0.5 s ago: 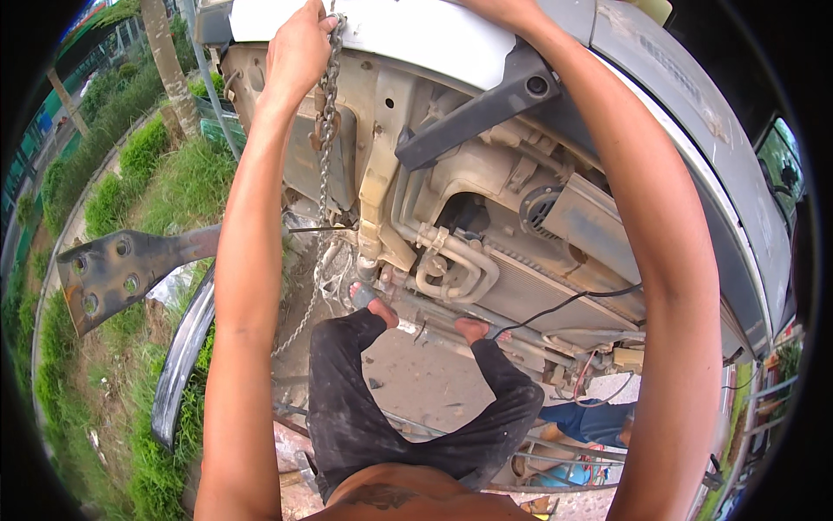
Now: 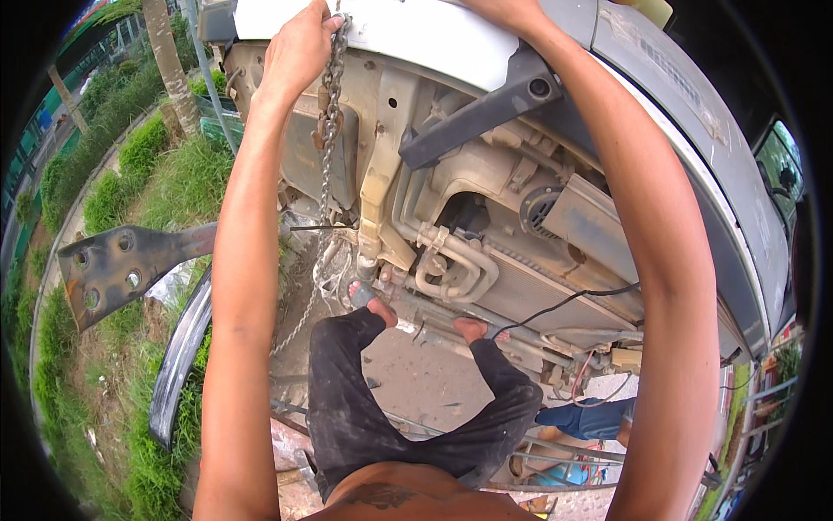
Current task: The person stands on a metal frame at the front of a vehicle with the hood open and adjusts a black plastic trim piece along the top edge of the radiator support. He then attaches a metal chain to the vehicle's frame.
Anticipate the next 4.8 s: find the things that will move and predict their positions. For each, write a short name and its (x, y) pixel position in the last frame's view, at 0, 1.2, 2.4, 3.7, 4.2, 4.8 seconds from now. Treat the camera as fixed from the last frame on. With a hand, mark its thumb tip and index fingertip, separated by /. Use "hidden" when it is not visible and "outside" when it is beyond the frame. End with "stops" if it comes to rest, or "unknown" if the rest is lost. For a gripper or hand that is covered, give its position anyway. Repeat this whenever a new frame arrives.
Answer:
long metal chain with hook: (328, 137) (322, 120) (317, 120) (285, 135) (278, 131) (270, 127)
left hand: (338, 13)/(322, 22) (325, 20)/(316, 41) (327, 13)/(309, 24) (265, 11)/(263, 4) unknown
right hand: outside (352, 32)/(354, 24) (351, 34)/(355, 23) (370, 21)/(370, 15) (397, 27)/(393, 22) (351, 38)/(343, 34)

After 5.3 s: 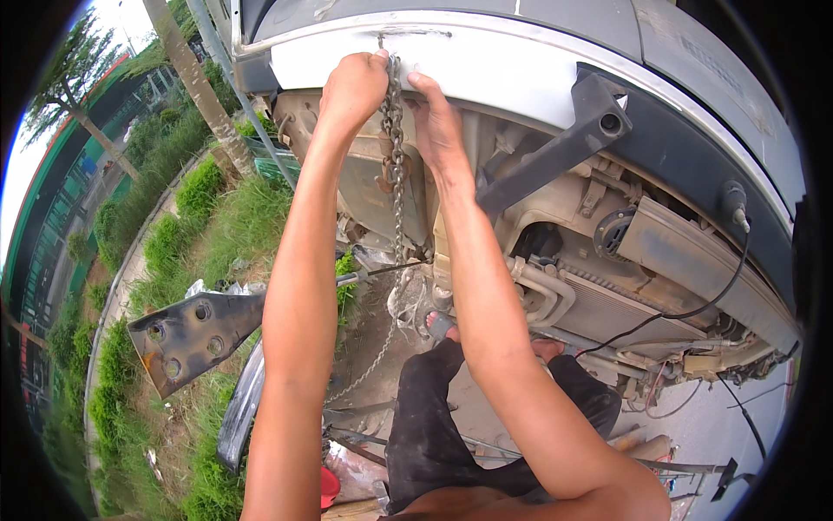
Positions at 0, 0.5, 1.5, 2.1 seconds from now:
long metal chain with hook: (396, 163) (400, 164) (437, 210) (388, 272)
left hand: (379, 54)/(373, 69) (387, 57)/(380, 70) (433, 227)/(438, 225) (412, 291)/(390, 272)
right hand: (417, 75)/(409, 65) (421, 76)/(419, 62) (446, 226)/(432, 223) (511, 439)/(507, 437)

